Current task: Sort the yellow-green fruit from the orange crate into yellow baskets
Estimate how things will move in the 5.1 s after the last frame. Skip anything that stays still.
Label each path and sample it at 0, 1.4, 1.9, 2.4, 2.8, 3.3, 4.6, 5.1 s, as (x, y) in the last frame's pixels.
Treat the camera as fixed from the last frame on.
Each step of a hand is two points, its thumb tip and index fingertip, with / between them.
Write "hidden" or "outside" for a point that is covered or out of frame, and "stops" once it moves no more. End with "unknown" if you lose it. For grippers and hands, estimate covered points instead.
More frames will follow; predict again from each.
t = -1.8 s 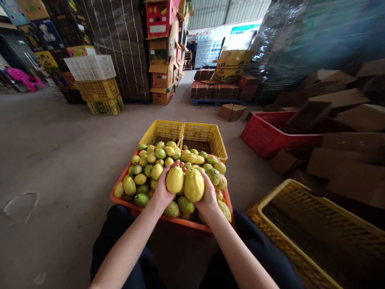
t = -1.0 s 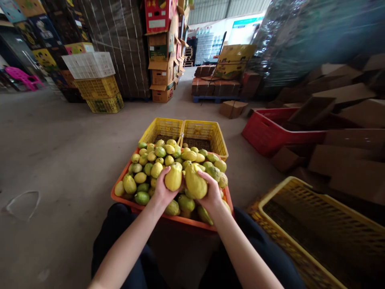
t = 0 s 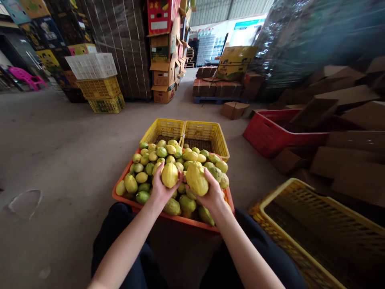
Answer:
small yellow fruit: (170, 175) (168, 172) stops
large yellow fruit: (197, 179) (206, 182) (203, 184) (200, 186) (200, 183) stops
left hand: (164, 162)/(170, 164) (160, 162)/(166, 161) (163, 163)/(168, 161) (166, 168)/(169, 160) (160, 161)/(164, 163) (163, 161)/(168, 160) (158, 161)/(160, 159) (162, 166)/(165, 160)
right hand: (198, 167)/(196, 167) (209, 172)/(209, 171) unknown

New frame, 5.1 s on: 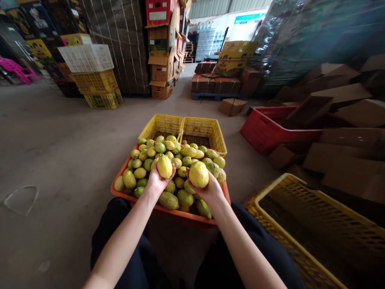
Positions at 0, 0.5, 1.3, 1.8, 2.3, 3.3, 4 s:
small yellow fruit: (164, 167) (167, 163) (171, 160) (171, 158) (170, 162) stops
large yellow fruit: (199, 175) (198, 173) (201, 165) (197, 168) (200, 169) (204, 170) (198, 172)
left hand: (160, 161)/(164, 155) (160, 159)/(170, 157) (177, 164)/(167, 154) (163, 155)/(170, 149) (164, 157)/(176, 156) (166, 155)/(173, 155) (163, 155)/(169, 152)
right hand: (202, 168)/(196, 164) (202, 166)/(196, 164) (192, 166)/(204, 159) (199, 161)/(197, 160) (204, 161)/(198, 161) (208, 159)/(204, 160) (201, 161)/(195, 163)

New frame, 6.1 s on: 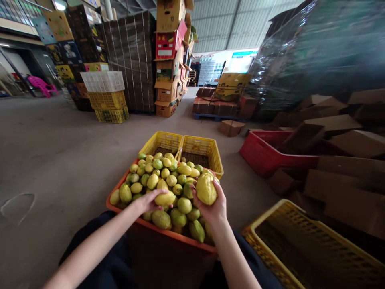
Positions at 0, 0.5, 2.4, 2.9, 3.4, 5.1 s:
large yellow fruit: (206, 189) (202, 189) (198, 157) stops
large bumpy yellow-green fruit: (185, 169) (185, 169) (181, 165) (211, 183) (219, 192) hidden
small green fruit: (135, 206) (135, 206) (135, 206) (135, 206) (136, 207) (168, 183)
left hand: (169, 189)/(171, 194) (167, 139)/(165, 140) (134, 190)/(134, 189) (153, 197)/(152, 195) (148, 203)/(145, 199) (171, 179)/(172, 175)
right hand: (208, 179)/(203, 177) (209, 178)/(204, 179) (180, 161)/(184, 160) (216, 171)/(205, 170) (223, 182)/(212, 178) unknown

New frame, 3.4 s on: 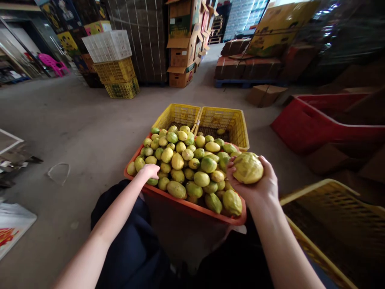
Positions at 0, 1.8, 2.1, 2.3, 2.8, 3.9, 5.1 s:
large bumpy yellow-green fruit: (248, 168) hidden (203, 172) (201, 178) (201, 164) (208, 162) (207, 165)
small green fruit: (152, 180) (187, 158) (180, 165) (178, 169) (182, 159) (179, 154) (176, 158)
left hand: (163, 177)/(160, 173) (189, 153)/(189, 149) (176, 146)/(184, 157) (175, 149)/(183, 164) (175, 149)/(184, 149) (174, 146)/(185, 144) (170, 147)/(176, 147)

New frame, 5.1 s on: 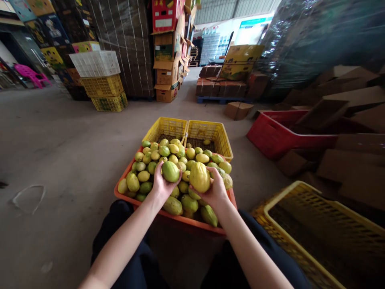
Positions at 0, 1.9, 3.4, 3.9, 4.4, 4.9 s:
left hand: (164, 161)/(169, 161) (171, 164)/(175, 162) (162, 161)/(175, 162) (165, 166)/(175, 163) (165, 163)/(176, 160) (166, 160)/(177, 162)

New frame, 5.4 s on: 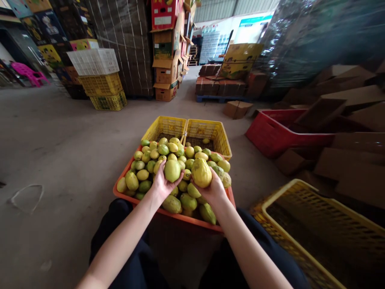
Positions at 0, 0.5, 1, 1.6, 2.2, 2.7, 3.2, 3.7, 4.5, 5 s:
large bumpy yellow-green fruit: (202, 173) (200, 174) (204, 176) (201, 178) (198, 174) (198, 172) (197, 165) (197, 164) (196, 171) (196, 175)
small green fruit: (172, 170) (172, 169) (168, 169) (167, 169) (170, 166) (172, 165) (174, 162) (177, 162) (176, 171) (172, 172)
left hand: (166, 159)/(174, 159) (167, 162)/(173, 158) (163, 160)/(173, 161) (162, 159)/(171, 159) (164, 159)/(175, 160) (167, 158)/(175, 161) (186, 172)/(171, 154) (184, 171)/(173, 154) (181, 164)/(174, 160) (165, 163)/(176, 163)
right hand: (205, 165)/(203, 163) (202, 165)/(199, 163) (207, 163)/(205, 164) (203, 163)/(201, 165) (201, 166)/(197, 163) (200, 165)/(196, 164) (187, 172)/(200, 157) (187, 175)/(203, 159) unknown

